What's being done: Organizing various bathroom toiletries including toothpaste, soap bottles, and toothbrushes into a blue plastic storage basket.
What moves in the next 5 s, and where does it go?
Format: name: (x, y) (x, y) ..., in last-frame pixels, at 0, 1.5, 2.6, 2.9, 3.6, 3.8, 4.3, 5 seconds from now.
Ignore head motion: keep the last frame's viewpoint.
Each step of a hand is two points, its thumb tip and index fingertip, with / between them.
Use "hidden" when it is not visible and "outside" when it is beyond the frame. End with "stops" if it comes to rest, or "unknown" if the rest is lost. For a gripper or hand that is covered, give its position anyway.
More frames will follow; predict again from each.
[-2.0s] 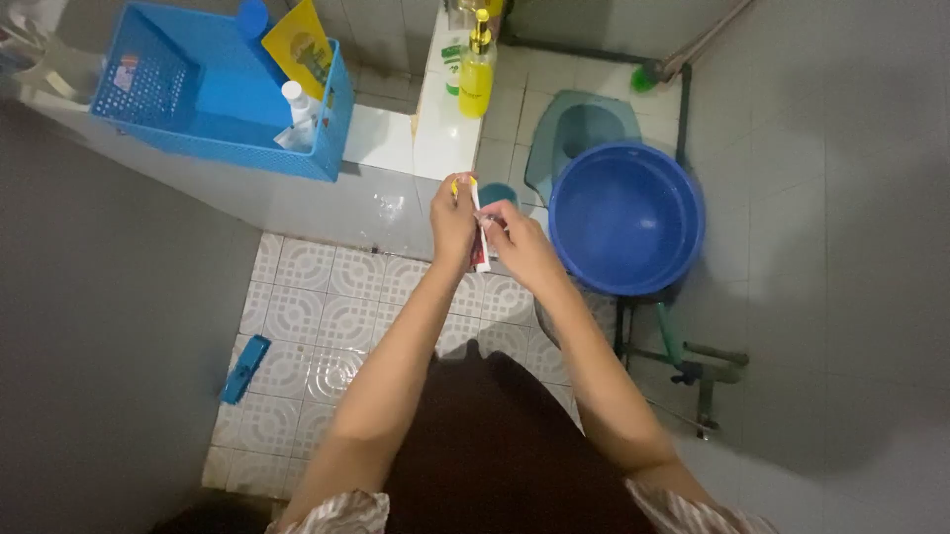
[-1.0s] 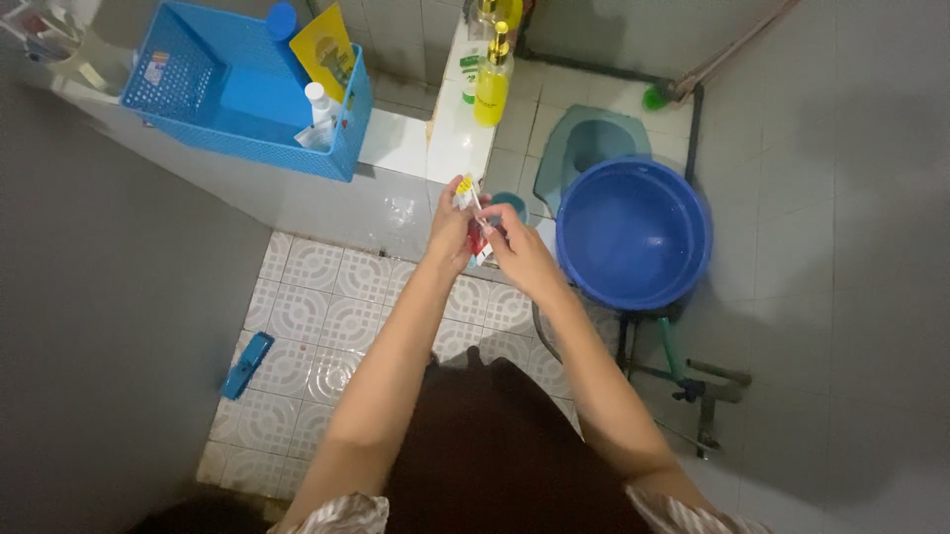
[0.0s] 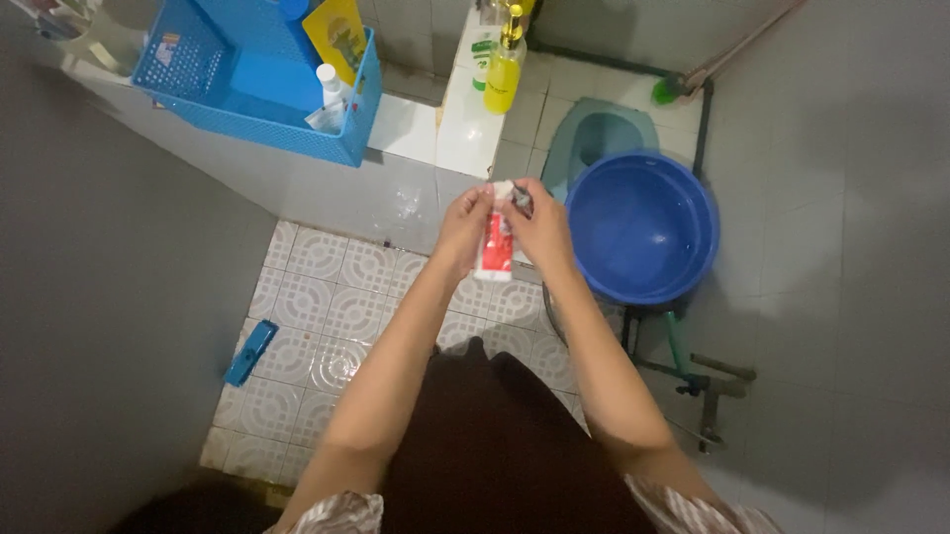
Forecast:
red and white toothpaste tube: (497, 233) (493, 229) (490, 216) (480, 188) (491, 183) (493, 183) (483, 196) (485, 206)
left hand: (494, 191)/(504, 192) (488, 200)/(488, 183) (486, 195)/(490, 181) (483, 183)/(474, 165) (478, 215)/(481, 218) stops
right hand: (501, 203)/(511, 186) (500, 203)/(508, 191) (499, 183)/(511, 175) (487, 209)/(494, 202) (482, 218)/(495, 202) (491, 210)/(495, 200) (492, 208)/(499, 191) (492, 205)/(499, 190)

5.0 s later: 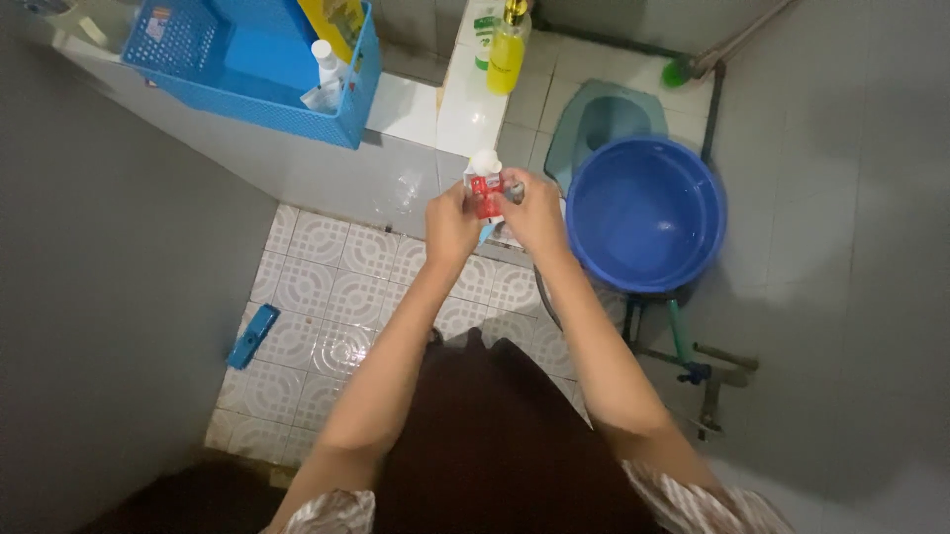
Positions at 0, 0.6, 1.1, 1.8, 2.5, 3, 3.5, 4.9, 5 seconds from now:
red and white toothpaste tube: (485, 191) (485, 200) (484, 201) (481, 207) (479, 211) (479, 214) (471, 208) (360, 28) (360, 26)
dark hose with metal nozzle: (514, 190) (508, 188) (511, 193) (517, 188) (515, 186) (506, 187) (502, 178) (449, 143) (442, 139)
left hand: (482, 198)/(477, 206) (479, 195)/(479, 193) (473, 195)/(471, 185) (472, 194)/(476, 192) (476, 191)/(472, 179) (461, 190)/(465, 187) (468, 197)/(459, 184) (338, 23)/outside (337, 23)/(337, 1)
right hand: (493, 191)/(500, 175) (485, 192)/(496, 174) (497, 189)/(495, 186) (487, 191)/(492, 189) (479, 191)/(489, 189) (481, 189)/(484, 182) (473, 179)/(474, 181) (428, 137)/(426, 145) (419, 135)/(418, 144)

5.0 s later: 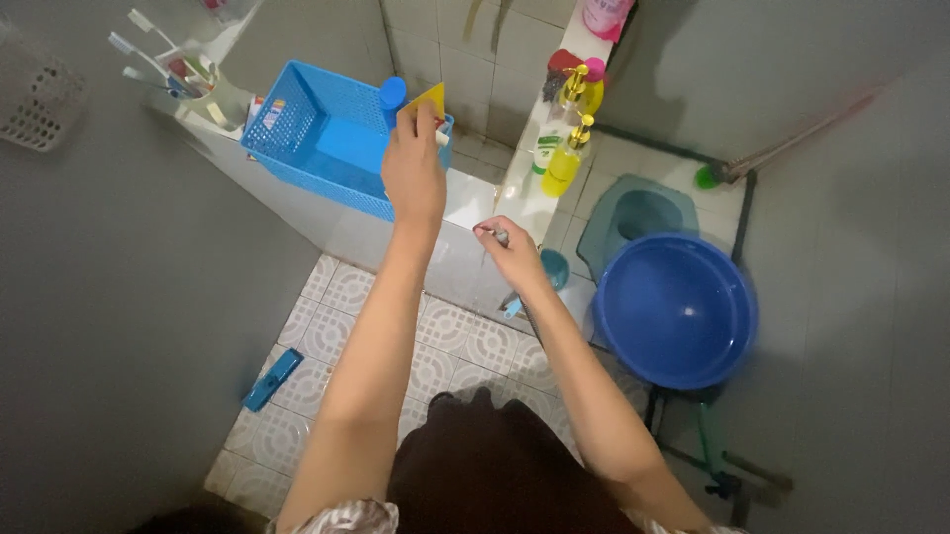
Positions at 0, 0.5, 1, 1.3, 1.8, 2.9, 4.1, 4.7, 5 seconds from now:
red and white toothpaste tube: (441, 135) (448, 141) (449, 143) (450, 143) (458, 152) (436, 171) stops
yellow bottle with gold pump: (563, 165) (563, 165) (563, 165) (563, 165) (563, 165) (560, 167) (514, 255) (498, 271) (492, 274)
dark hose with metal nozzle: (499, 234) (495, 234) (510, 245) (507, 243) (516, 247) (571, 259) (556, 287) (559, 299) (554, 301)
left hand: (424, 134)/(429, 120) (427, 150)/(435, 121) (427, 159)/(434, 127) (426, 152)/(433, 120) (448, 162)/(449, 128) (577, 178)/(551, 152) (537, 244)/(519, 235) (512, 262)/(505, 246) (511, 266)/(499, 245)
right hand: (478, 229)/(476, 235) (474, 232)/(474, 229) (489, 238)/(488, 236) (489, 239)/(487, 236) (496, 242)/(495, 237) (564, 261)/(567, 248) (542, 285)/(536, 271) (546, 297)/(536, 287) (545, 301)/(534, 290)

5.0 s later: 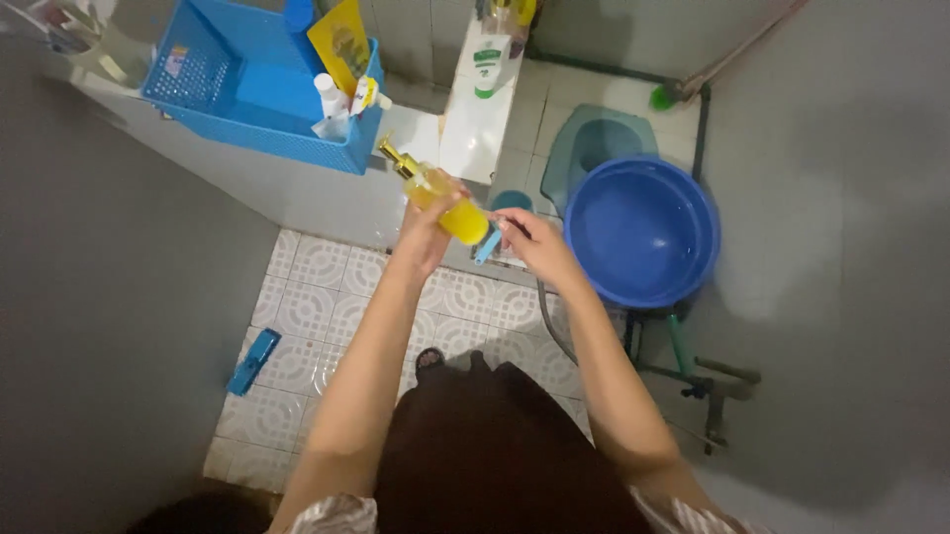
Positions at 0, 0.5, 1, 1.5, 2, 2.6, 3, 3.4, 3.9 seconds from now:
yellow bottle with gold pump: (447, 206) (464, 218) (478, 240) (478, 217) (495, 213) (493, 193) (503, 226) (502, 235) (484, 175)
dark hose with metal nozzle: (512, 224) (512, 221) (507, 211) (501, 214) (509, 201) (517, 186) (522, 177) (527, 168) hidden
left hand: (464, 193)/(449, 174) (452, 170)/(461, 168) (474, 183)/(487, 188) (448, 163)/(471, 163) (489, 190)/(491, 187) (491, 182)/(483, 166) (507, 198)/(502, 193) (524, 194)/(513, 193) (462, 135)/(480, 137)
right hand: (503, 224)/(491, 216) (500, 223)/(488, 214) (495, 210)/(479, 196) (465, 241)/(495, 201) (515, 198)/(510, 210) (497, 207)/(507, 182) (498, 165)/(515, 160) (509, 159)/(517, 164) (475, 197)/(500, 159)

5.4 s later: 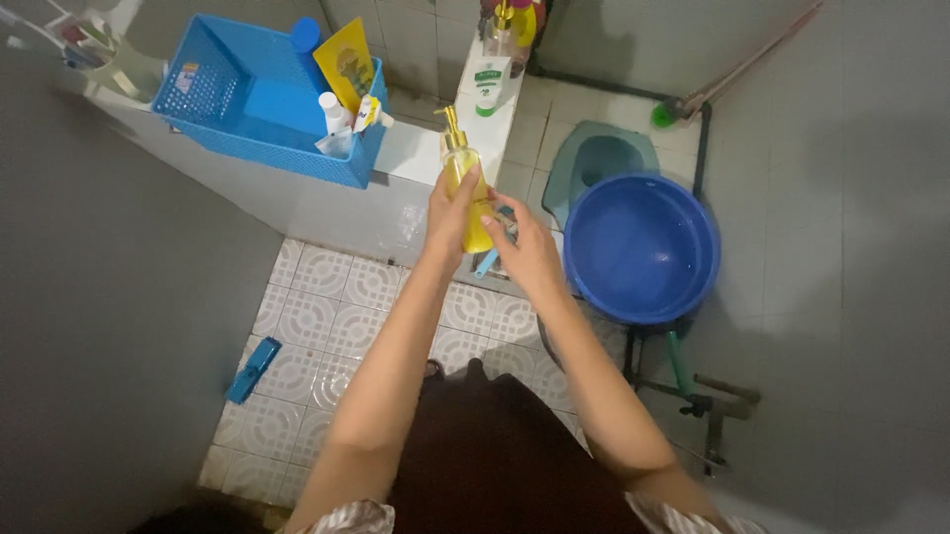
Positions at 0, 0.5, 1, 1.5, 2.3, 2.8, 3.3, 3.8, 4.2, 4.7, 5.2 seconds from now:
yellow bottle with gold pump: (469, 197) (499, 235) (489, 251) (492, 252) (479, 177) (465, 190) (474, 207) (468, 207) (469, 210) (489, 240) (490, 224)
dark hose with metal nozzle: (505, 218) (525, 193) (520, 192) (525, 195) (509, 224) (501, 239) (497, 251) (496, 251) (493, 226) (505, 208) (513, 204)
left hand: (477, 163)/(466, 160) (509, 207)/(501, 196) (489, 201)/(491, 202) (497, 204)/(498, 194) (484, 190)/(472, 169) (487, 191)/(461, 166) (501, 216)/(474, 193) (500, 219)/(463, 183) (459, 197)/(464, 189) (475, 209)/(477, 200) (470, 183)/(485, 181)
right hand: (479, 215)/(498, 196) (496, 173)/(500, 202) (486, 169)/(486, 184) (504, 160)/(500, 207) (491, 206)/(484, 210) (505, 207)/(491, 211) (503, 193)/(484, 220) (493, 216)/(486, 234) (465, 221)/(483, 195) (472, 205)/(499, 180) (488, 187)/(500, 181)

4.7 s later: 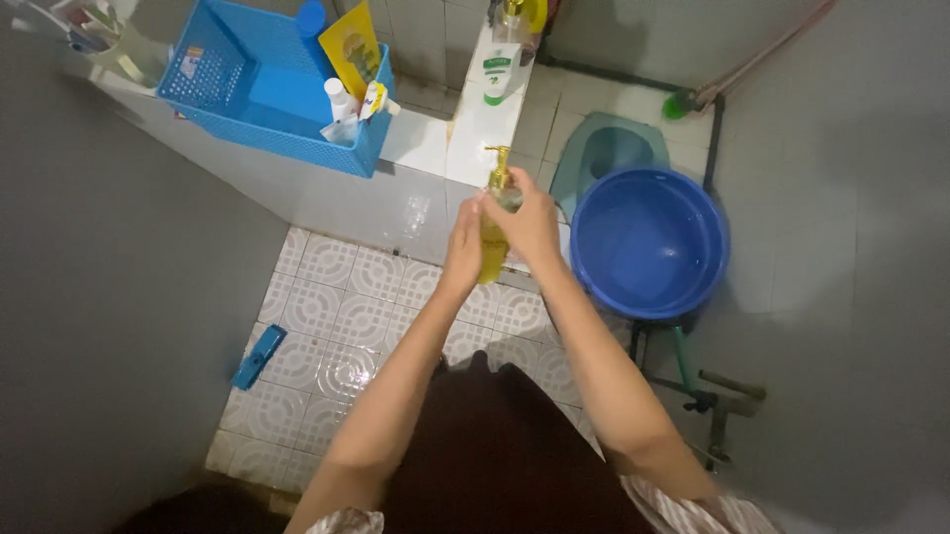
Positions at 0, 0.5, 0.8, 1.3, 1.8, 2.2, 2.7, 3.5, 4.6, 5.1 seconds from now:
yellow bottle with gold pump: (494, 230) (495, 214) (502, 217) (497, 202) (495, 202) (464, 186) (371, 143) (283, 80) (310, 98) (305, 107)
dark hose with metal nozzle: (511, 197) (519, 194) (524, 192) (515, 199) (513, 202) (500, 188) (424, 143) (332, 90) (357, 122) (358, 126)
left hand: (480, 198)/(482, 189) (475, 172)/(491, 170) (488, 184)/(499, 178) (477, 187)/(487, 189) (478, 185)/(482, 182) (477, 191)/(455, 163) (396, 153)/(349, 115) (307, 87)/(254, 50) (333, 109)/(301, 98) (326, 111)/(297, 94)
right hand: (477, 194)/(505, 170) (493, 176)/(506, 170) (500, 173)/(517, 162) (477, 184)/(507, 167) (475, 190)/(503, 176) (474, 162)/(477, 164) (384, 128)/(386, 119) (296, 83)/(314, 70) (353, 127)/(346, 122) (351, 125)/(337, 112)

